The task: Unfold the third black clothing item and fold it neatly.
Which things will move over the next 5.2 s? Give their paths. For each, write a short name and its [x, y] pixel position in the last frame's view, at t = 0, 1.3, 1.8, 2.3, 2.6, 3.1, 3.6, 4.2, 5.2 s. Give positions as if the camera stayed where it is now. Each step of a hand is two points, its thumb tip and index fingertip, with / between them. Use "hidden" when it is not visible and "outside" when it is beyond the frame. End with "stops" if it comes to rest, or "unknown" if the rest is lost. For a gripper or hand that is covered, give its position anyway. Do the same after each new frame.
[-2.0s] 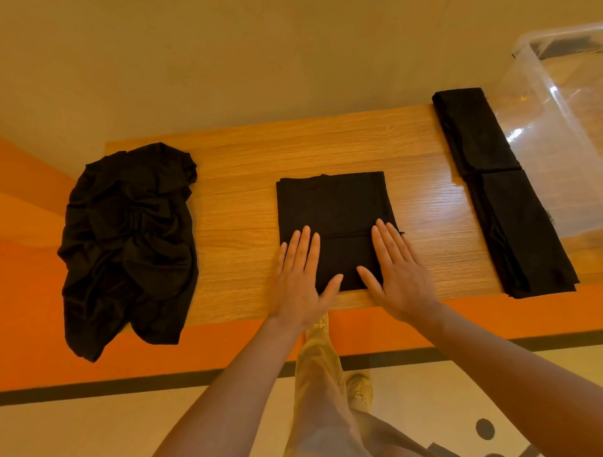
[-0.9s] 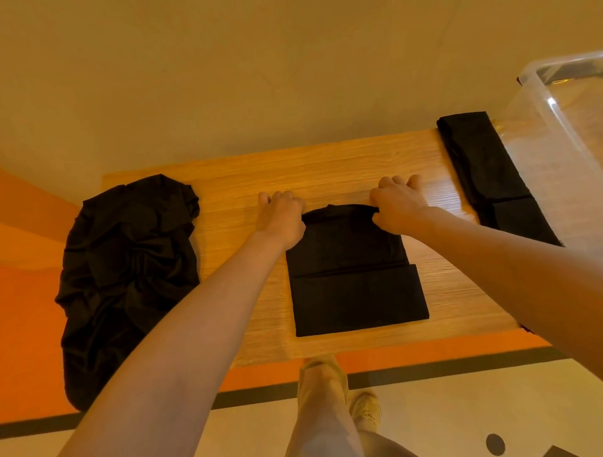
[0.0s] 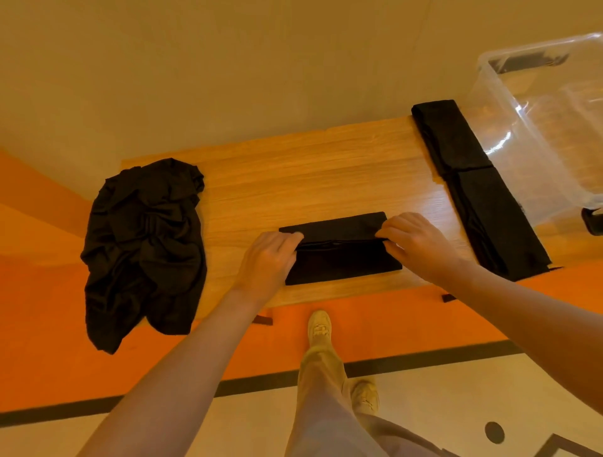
folded black garment: [339, 248] [341, 253] [337, 264] [353, 269] [386, 251] [475, 218] [488, 229] [495, 227] [499, 215]
left hand: [289, 256]/[298, 237] [329, 256]/[310, 226] [301, 250]/[296, 239] [316, 252]/[306, 249] [352, 226]/[344, 222] [468, 161]/[461, 147] [503, 173]/[499, 161] [505, 212]/[511, 187] [463, 204]/[464, 177]
right hand: [386, 241]/[378, 234] [374, 246]/[388, 215] [375, 239]/[378, 226] [402, 252]/[410, 246] [443, 252]/[457, 244] [532, 242]/[550, 239] [537, 254]/[553, 263] [497, 237]/[524, 230] [480, 227]/[483, 216]

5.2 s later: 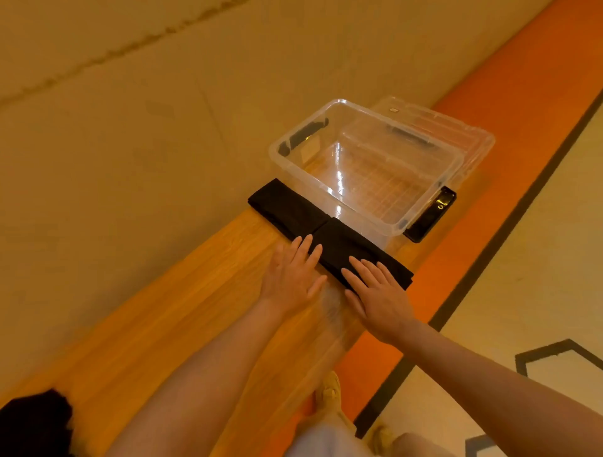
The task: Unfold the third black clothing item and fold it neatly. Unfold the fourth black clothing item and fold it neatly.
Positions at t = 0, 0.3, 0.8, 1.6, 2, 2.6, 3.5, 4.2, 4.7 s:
black sleeveless top: [33, 432] [33, 432] [33, 432] [33, 432] [33, 432] outside outside outside outside
left hand: [323, 275]/[312, 248] [306, 327]/[290, 299] outside/[200, 449] outside outside outside outside outside outside
right hand: [345, 289]/[345, 270] [343, 318]/[333, 299] [264, 418]/[252, 386] outside outside outside outside outside outside

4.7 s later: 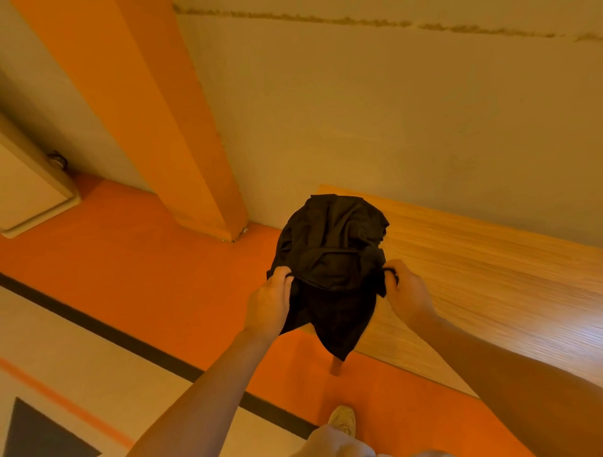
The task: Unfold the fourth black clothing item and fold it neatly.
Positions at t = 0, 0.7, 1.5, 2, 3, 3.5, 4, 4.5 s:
black sleeveless top: [330, 269] [341, 262] [330, 270] [331, 271] [339, 266] [406, 186] [594, 91] outside
left hand: [292, 278]/[289, 274] [305, 252]/[309, 244] [327, 278]/[335, 272] [319, 273]/[316, 263] [347, 242]/[349, 241] [531, 25]/[528, 28] outside outside
right hand: [387, 271]/[381, 268] [394, 245]/[384, 248] [343, 279]/[342, 275] [350, 270]/[342, 263] [353, 249]/[346, 243] [534, 41]/[528, 42] outside outside

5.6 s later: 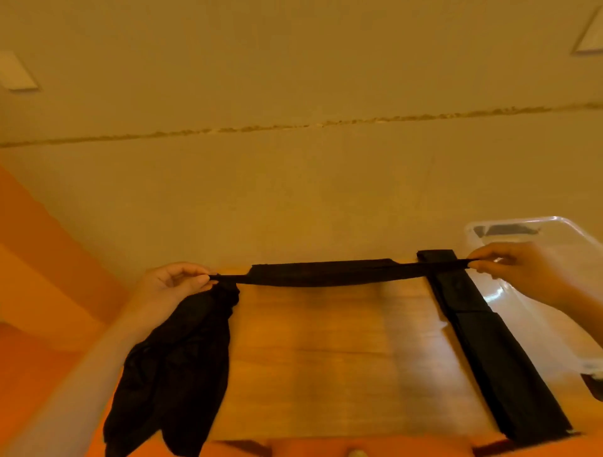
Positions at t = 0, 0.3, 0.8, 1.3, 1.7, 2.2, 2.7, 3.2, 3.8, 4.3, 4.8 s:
black sleeveless top: [330, 273] [334, 326] [347, 361] [352, 383] [359, 405] [350, 358] [336, 308] [333, 302] [334, 308] [339, 338] [344, 361]
left hand: [206, 280]/[212, 275] [215, 379]/[222, 370] [232, 447]/[241, 439] outside outside [229, 370]/[233, 364] [251, 268]/[251, 269] [260, 263]/[255, 261] [301, 311]/[291, 290] [302, 358]/[285, 331] [305, 369]/[288, 346]
right hand: [464, 261]/[471, 265] [490, 366]/[477, 355] outside/[486, 437] outside outside [481, 361]/[471, 353] [422, 261]/[420, 261] [396, 256]/[401, 250] [370, 296]/[376, 280] [379, 335]/[384, 312] [383, 358]/[386, 331]

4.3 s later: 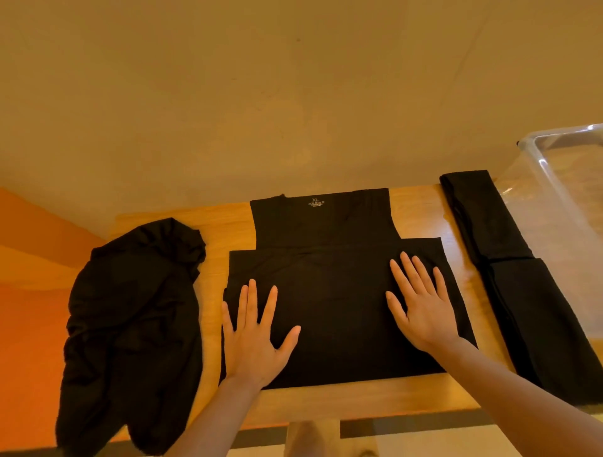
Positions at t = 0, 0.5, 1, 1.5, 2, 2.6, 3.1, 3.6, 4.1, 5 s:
black sleeveless top: [339, 297] [347, 331] [345, 323] [346, 310] [345, 307] [351, 316] [352, 319] [356, 308] [342, 275] [349, 311]
left hand: [294, 326]/[271, 290] [298, 346]/[275, 314] [294, 268]/[272, 239] [311, 239]/[289, 210] [293, 237]/[280, 214] [237, 281]/[237, 272] [235, 275]/[233, 275] [218, 246]/[214, 242] [237, 197]/[235, 199] [309, 278]/[293, 248]
right hand: [390, 291]/[396, 261] [397, 327]/[400, 289] [378, 257]/[389, 228] [355, 223]/[372, 196] [372, 230]/[379, 203] [446, 270]/[441, 258] [456, 261]/[456, 258] [490, 236]/[489, 230] [428, 179]/[429, 182] [377, 265]/[382, 237]

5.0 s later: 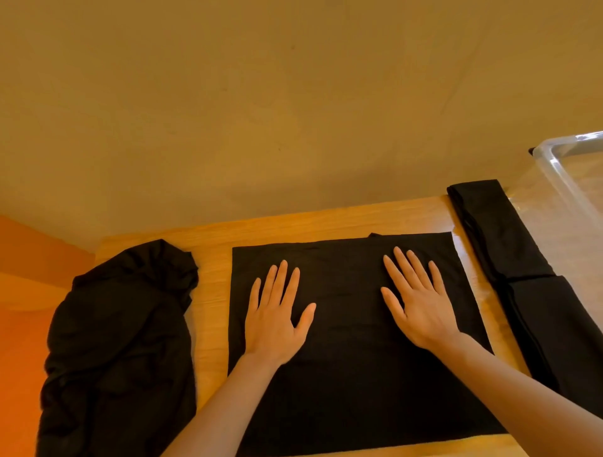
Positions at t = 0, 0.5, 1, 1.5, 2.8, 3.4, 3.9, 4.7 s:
black sleeveless top: [356, 339] [358, 344] [357, 339] [363, 351] [365, 352] [369, 367] [383, 401] [388, 389]
left hand: [311, 302]/[293, 269] [311, 282]/[286, 248] [307, 324]/[290, 285] [306, 375]/[278, 328] [295, 432]/[276, 382] outside/[246, 449] outside [215, 399]/[212, 381]
right hand: [385, 287]/[389, 256] [388, 267]/[397, 237] [401, 317]/[404, 279] [418, 375]/[422, 327] [453, 414]/[447, 364] outside/[487, 427] outside [566, 387]/[554, 374]

